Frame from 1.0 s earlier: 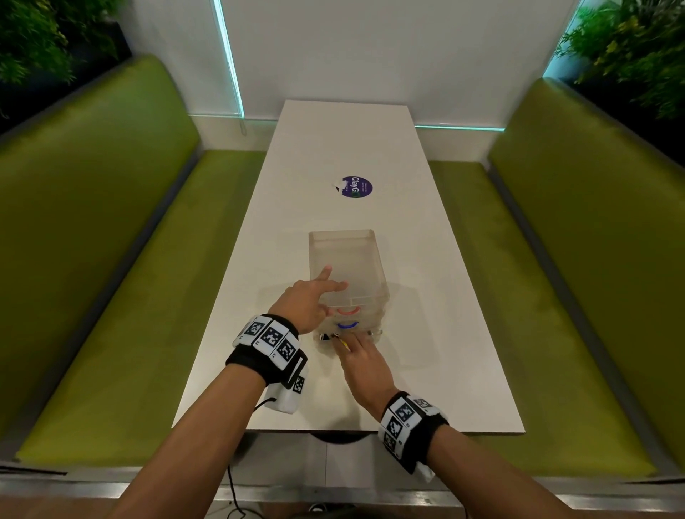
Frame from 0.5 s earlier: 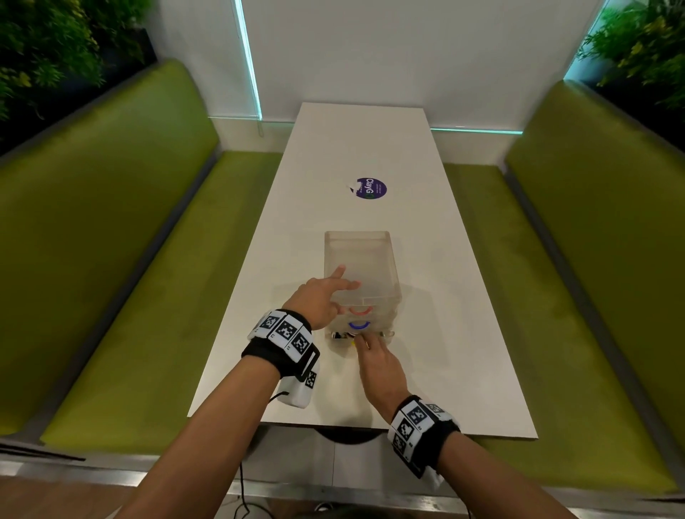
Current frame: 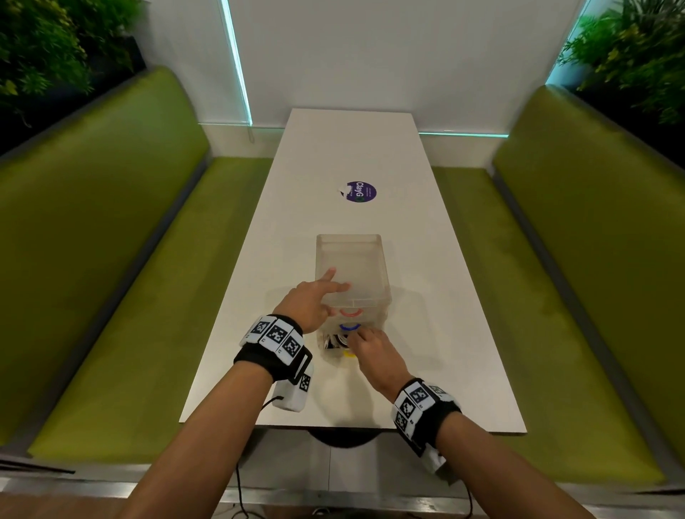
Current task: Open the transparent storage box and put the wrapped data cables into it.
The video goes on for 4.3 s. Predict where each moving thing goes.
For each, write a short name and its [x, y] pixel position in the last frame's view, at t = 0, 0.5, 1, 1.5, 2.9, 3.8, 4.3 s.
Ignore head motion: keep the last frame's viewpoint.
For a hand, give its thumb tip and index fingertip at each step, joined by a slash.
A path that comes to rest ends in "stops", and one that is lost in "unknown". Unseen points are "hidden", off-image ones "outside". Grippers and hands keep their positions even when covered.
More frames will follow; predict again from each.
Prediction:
right hand: [366, 376]/[354, 359] [360, 364]/[347, 353] [339, 361]/[332, 354] [350, 360]/[347, 341] [330, 360]/[336, 354] [349, 359]/[341, 352] [348, 358]/[345, 365]

